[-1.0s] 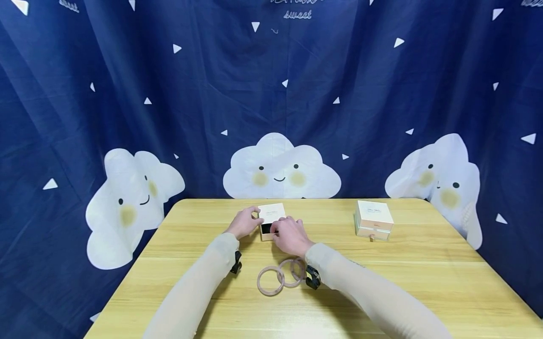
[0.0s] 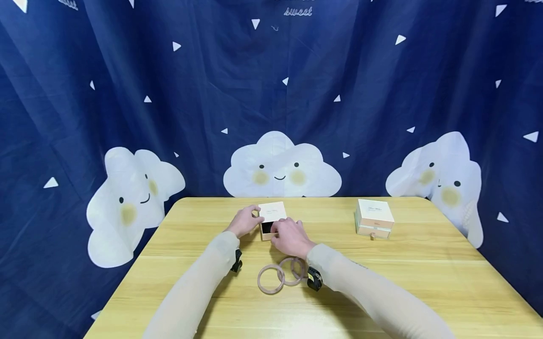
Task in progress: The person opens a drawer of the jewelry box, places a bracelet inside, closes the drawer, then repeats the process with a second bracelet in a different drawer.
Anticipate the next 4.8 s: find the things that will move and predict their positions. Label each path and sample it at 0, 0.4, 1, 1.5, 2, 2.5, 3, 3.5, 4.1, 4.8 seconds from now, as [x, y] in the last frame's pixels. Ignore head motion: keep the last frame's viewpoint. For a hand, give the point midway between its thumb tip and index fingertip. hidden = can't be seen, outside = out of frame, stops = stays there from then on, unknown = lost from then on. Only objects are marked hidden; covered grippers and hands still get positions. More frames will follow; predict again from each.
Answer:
right hand: [270, 238] [271, 238] [274, 237] [283, 241] [289, 249] [302, 251] [311, 255] [315, 262] [315, 268] [316, 270]

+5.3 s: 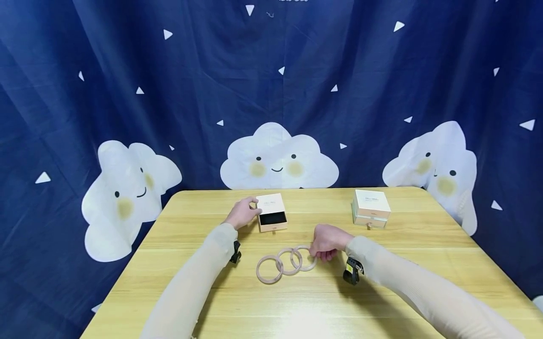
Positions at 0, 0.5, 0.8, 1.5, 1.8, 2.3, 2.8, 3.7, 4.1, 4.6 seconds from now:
pale pink bangle bracelet: [303, 258] [306, 257] [307, 257] [306, 258] [306, 258] [307, 258] [310, 257] [313, 254] [309, 245] [299, 238]
right hand: [316, 259] [318, 257] [318, 257] [317, 256] [318, 257] [318, 256] [320, 254] [325, 250] [320, 244] [311, 238]

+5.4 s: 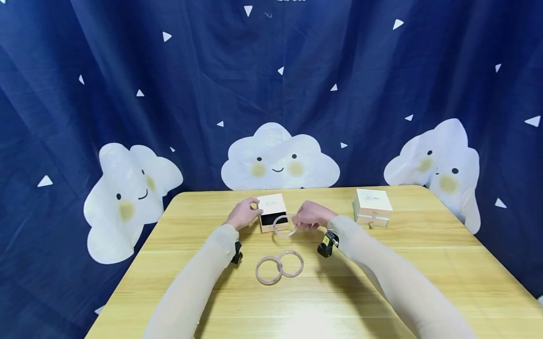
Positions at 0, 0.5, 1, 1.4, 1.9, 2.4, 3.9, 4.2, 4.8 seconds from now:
pale pink bangle bracelet: [285, 226] [281, 223] [279, 221] [278, 220] [277, 220] stops
right hand: [296, 227] [292, 223] [289, 223] [288, 223] [287, 223] [286, 223] [274, 228] stops

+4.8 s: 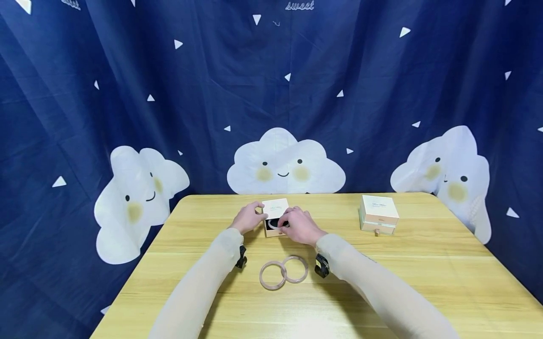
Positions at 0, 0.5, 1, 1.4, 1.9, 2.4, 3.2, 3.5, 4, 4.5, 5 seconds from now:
right hand: [277, 231] [276, 230] [277, 231] [276, 230] [277, 230] [282, 221] stops

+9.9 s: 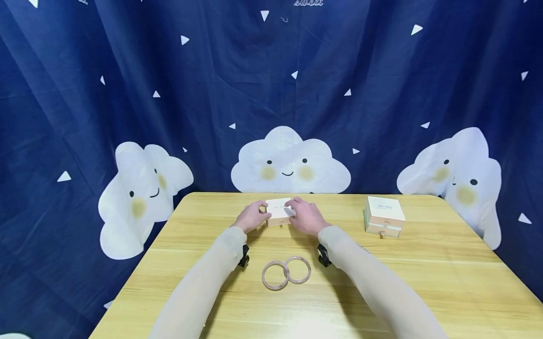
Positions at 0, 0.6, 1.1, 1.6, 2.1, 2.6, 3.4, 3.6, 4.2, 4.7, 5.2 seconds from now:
pink jewelry box with drawer: [279, 212] [279, 211] [280, 212] [280, 211] [280, 212] [279, 211] [276, 212] [274, 212] [259, 214] [247, 217] [238, 220]
left hand: [269, 211] [268, 211] [269, 210] [271, 212] [269, 214] [269, 214] [265, 214] [263, 214] [247, 216] [235, 219] [226, 221]
right hand: [286, 213] [287, 209] [287, 211] [287, 211] [287, 211] [288, 211] [284, 212] [282, 212] [267, 215] [254, 218] [245, 221]

